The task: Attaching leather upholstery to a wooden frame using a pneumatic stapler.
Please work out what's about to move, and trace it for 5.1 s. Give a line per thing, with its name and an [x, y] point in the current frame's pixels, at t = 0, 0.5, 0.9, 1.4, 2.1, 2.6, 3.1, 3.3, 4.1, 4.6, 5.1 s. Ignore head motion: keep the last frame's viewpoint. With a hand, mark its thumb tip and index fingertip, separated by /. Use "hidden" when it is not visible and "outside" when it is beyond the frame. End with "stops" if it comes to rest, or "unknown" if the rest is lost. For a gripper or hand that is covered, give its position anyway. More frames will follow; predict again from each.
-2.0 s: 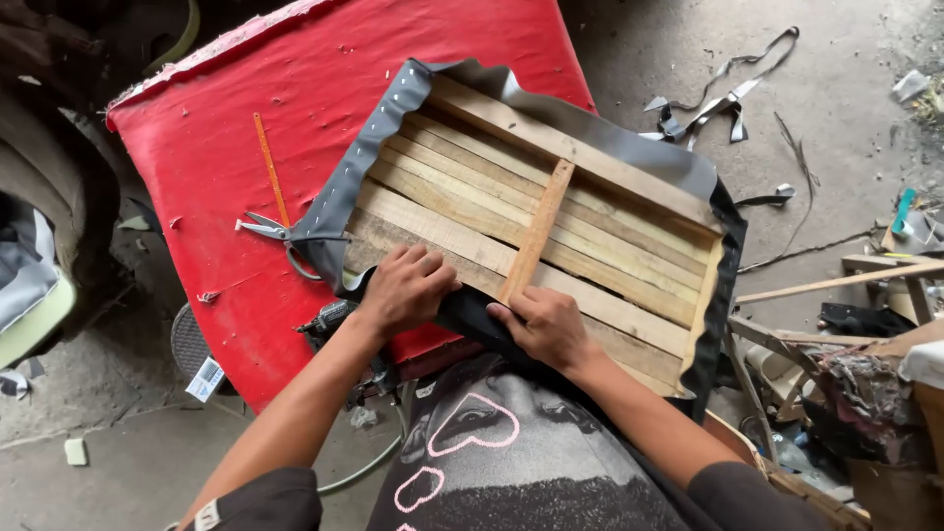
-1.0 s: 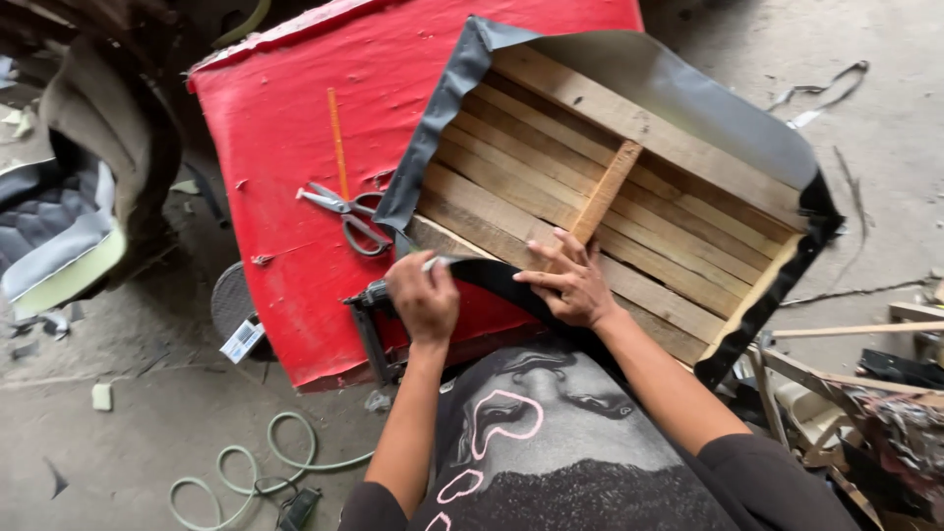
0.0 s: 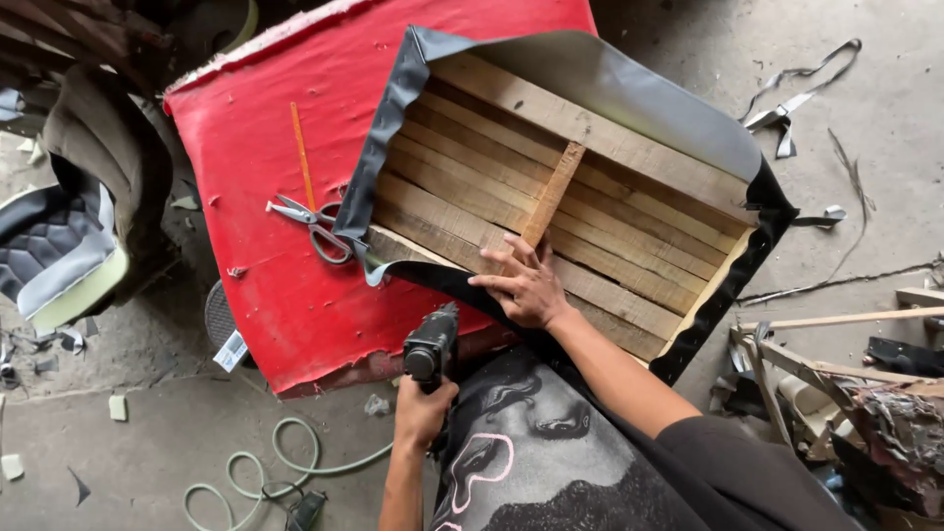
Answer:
wooden seat frame with black leather cover: [553, 199] [558, 198] [557, 198] [543, 211] [550, 164] [538, 158] [524, 156] [517, 146] [531, 153] [532, 160] [529, 164]
black pneumatic stapler: [431, 351] [473, 350] [489, 362] [366, 380] [311, 317] [327, 324] stops
left hand: [451, 390]/[444, 396] [484, 389]/[477, 393] [496, 405]/[489, 402] [389, 401]/[382, 396] [346, 308]/[319, 311] [454, 257]/[451, 270] [448, 279]/[454, 302] [440, 278]/[448, 309] [465, 220]/[469, 243] [480, 269]/[470, 249] [383, 270]/[373, 274]
right hand: [488, 292]/[472, 283] [490, 292]/[470, 283] [488, 289]/[470, 285] [513, 217]/[568, 193] [557, 178]/[524, 144] [468, 196]/[499, 164] [480, 203]/[490, 177] [484, 200]/[491, 171] [479, 203]/[493, 188] [487, 261]/[489, 227] [472, 237]/[491, 233]

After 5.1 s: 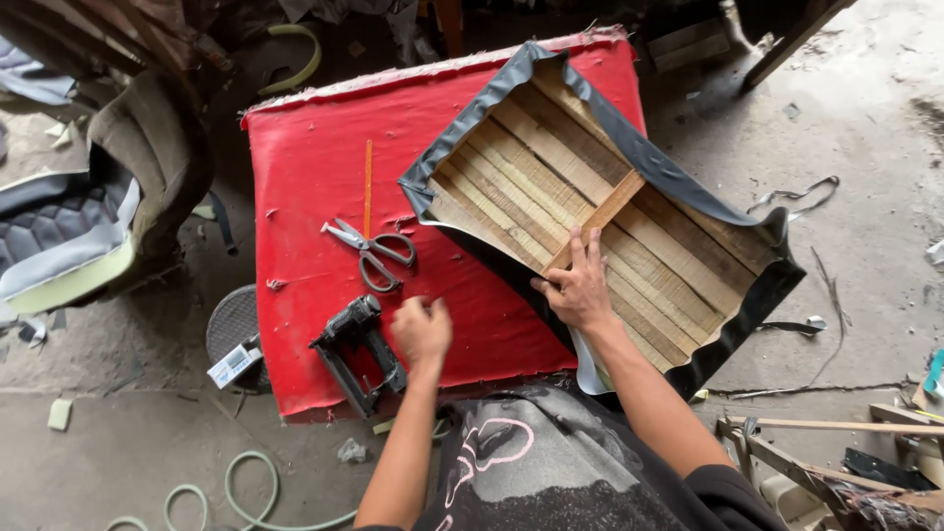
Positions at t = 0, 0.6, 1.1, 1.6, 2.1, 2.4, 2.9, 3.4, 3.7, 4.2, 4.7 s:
wooden seat frame with black leather cover: [594, 229] [601, 225] [601, 224] [607, 227] [604, 222] [601, 227] [586, 293] [608, 414] [638, 368] [674, 295] [660, 265]
black pneumatic stapler: [357, 348] [363, 336] [494, 331] [513, 326] [504, 343] [417, 344] [424, 350] stops
left hand: [436, 302]/[424, 304] [395, 349]/[347, 341] [503, 365]/[491, 359] [516, 370]/[518, 371] [504, 386]/[498, 377] [435, 371]/[400, 343] [401, 316]/[378, 289] [479, 269]/[476, 263] [507, 212]/[501, 211] [561, 139]/[543, 149] [570, 111]/[548, 124]
right hand: [531, 284]/[546, 284] [529, 283]/[551, 285] [531, 285]/[554, 295] [532, 280]/[554, 288] [540, 281]/[559, 293] [512, 315]/[550, 283] [582, 364]/[579, 310] [666, 475]/[653, 399] [629, 328]/[638, 292] [611, 176]/[631, 216] [614, 151]/[631, 194]

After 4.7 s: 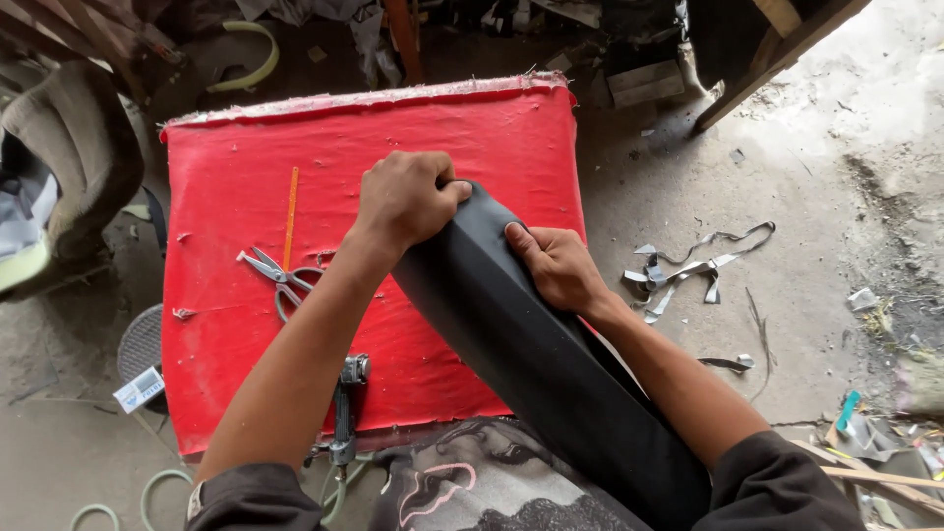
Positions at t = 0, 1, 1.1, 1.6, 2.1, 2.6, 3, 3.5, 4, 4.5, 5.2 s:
wooden seat frame with black leather cover: [549, 347] [540, 341] [540, 342] [534, 356] [523, 370] [490, 384] [471, 409] [502, 407] [507, 387] stops
black pneumatic stapler: [348, 395] [348, 395] [348, 395] [348, 395] [348, 395] [348, 395] [313, 401] [280, 498] [330, 514] [372, 524] outside
left hand: [467, 183]/[445, 194] [631, 329]/[584, 321] [580, 295]/[565, 273] [431, 197]/[423, 210] [411, 206]/[402, 215] [305, 343]/[289, 350] [349, 418]/[297, 381] [297, 522]/outside outside outside outside
right hand: [513, 224]/[529, 269] [497, 231]/[512, 277] [504, 230]/[499, 267] [486, 249]/[501, 289] [470, 260]/[482, 298] [410, 318]/[427, 355] [370, 355]/[391, 391] [367, 437]/[401, 440] stops

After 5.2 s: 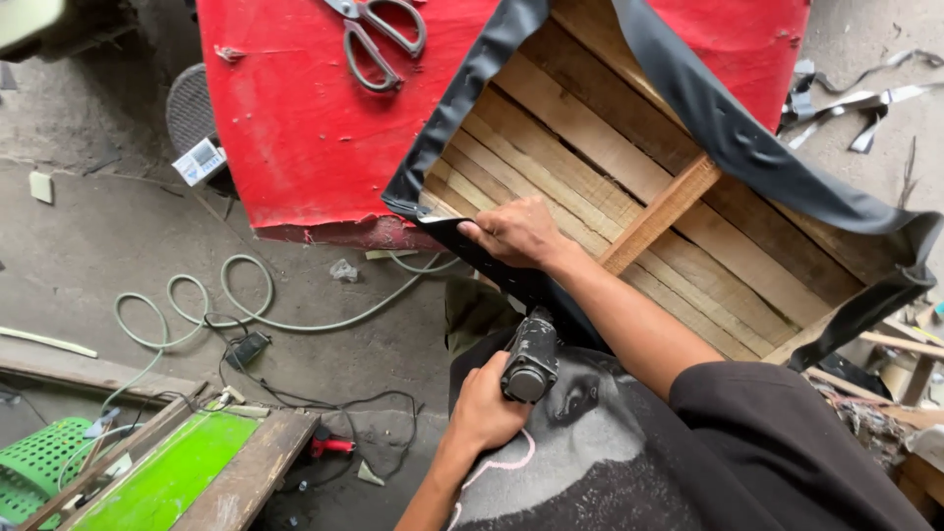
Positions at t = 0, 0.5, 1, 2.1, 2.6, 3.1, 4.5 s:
wooden seat frame with black leather cover: [656, 199] [642, 226] [596, 261] [697, 184] [641, 187] [656, 213] [661, 214]
black pneumatic stapler: [529, 360] [388, 356] [305, 195] [251, 190] [305, 174] [320, 203] [410, 261]
left hand: [526, 392]/[522, 381] [413, 368]/[396, 348] [360, 211]/[320, 172] [422, 64]/[455, 86] [377, 169]/[326, 157] [346, 228]/[332, 208] [400, 297]/[407, 291]
right hand: [462, 227]/[501, 237] [452, 229]/[458, 212] [445, 290]/[441, 229] [484, 68]/[535, 117] [438, 114]/[471, 151] [416, 193]/[456, 202] [418, 183]/[453, 196]

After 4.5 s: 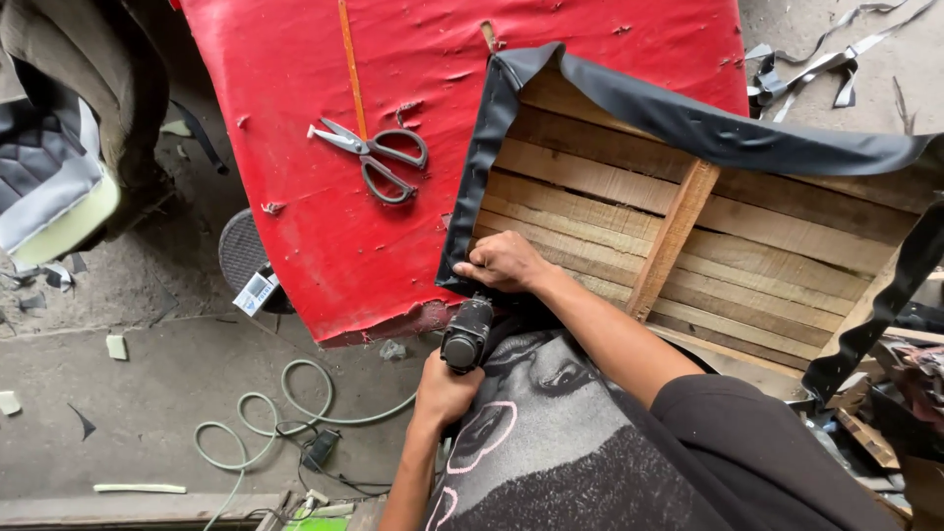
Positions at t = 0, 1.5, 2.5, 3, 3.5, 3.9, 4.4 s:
wooden seat frame with black leather cover: [679, 236] [608, 266] [697, 223] [731, 235] [715, 215] [729, 202] [740, 176]
black pneumatic stapler: [466, 336] [388, 309] stops
left hand: [468, 372]/[473, 364] [526, 331]/[496, 289] [794, 299]/[773, 270] [825, 291]/[822, 277] [832, 290]/[803, 269] [831, 263]/[825, 269] [852, 269]/[843, 250]
right hand: [456, 268]/[488, 269] [660, 402]/[683, 389] [767, 317]/[767, 306] [804, 315]/[794, 377] [811, 307]/[802, 361] [815, 303]/[805, 288] [827, 267]/[804, 333]

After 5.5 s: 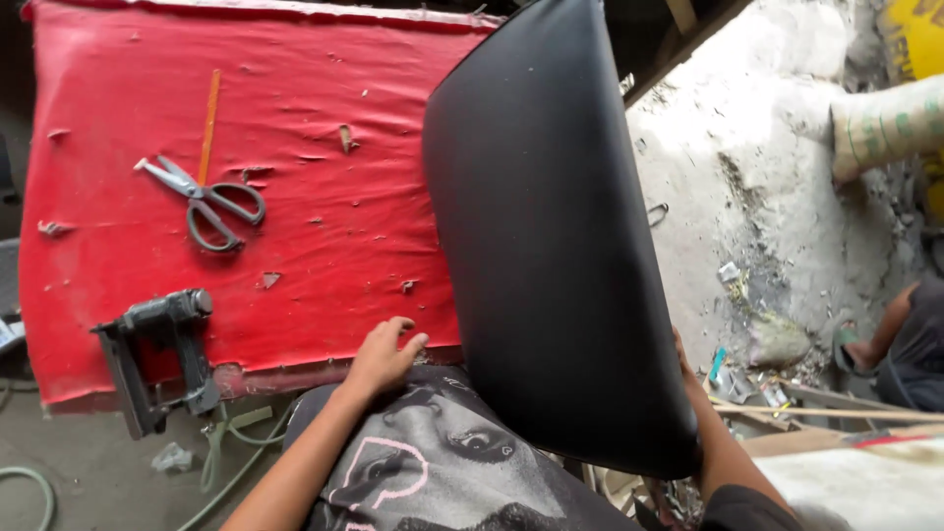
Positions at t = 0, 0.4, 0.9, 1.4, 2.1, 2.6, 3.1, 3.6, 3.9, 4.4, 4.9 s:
wooden seat frame with black leather cover: [558, 243] [528, 242] [375, 236] [365, 239] [398, 201] [407, 194] [402, 199] [396, 197] [394, 194] [412, 284] [434, 392]
black pneumatic stapler: [159, 351] [165, 349] [162, 348] [148, 378] [229, 319] [274, 299] [290, 342] [227, 353] [216, 348] [227, 373] [227, 373]
left hand: [423, 337]/[413, 325] [225, 364]/[174, 366] [209, 375]/[166, 358] [175, 410]/[166, 406] [244, 363]/[238, 373] [274, 343]/[286, 334] [282, 382]/[282, 381] [230, 388]/[220, 384] [235, 379]/[227, 330] [354, 369]/[406, 345] [381, 467]/[458, 384]
right hand: [625, 299]/[613, 293] [565, 287]/[555, 268] [386, 294]/[385, 326] [311, 341]/[335, 367] [324, 289]/[345, 316] [326, 276]/[344, 303] [327, 275]/[346, 300] [317, 283]/[346, 301] [327, 362]/[350, 324] [423, 458]/[448, 390] outside/[579, 521]

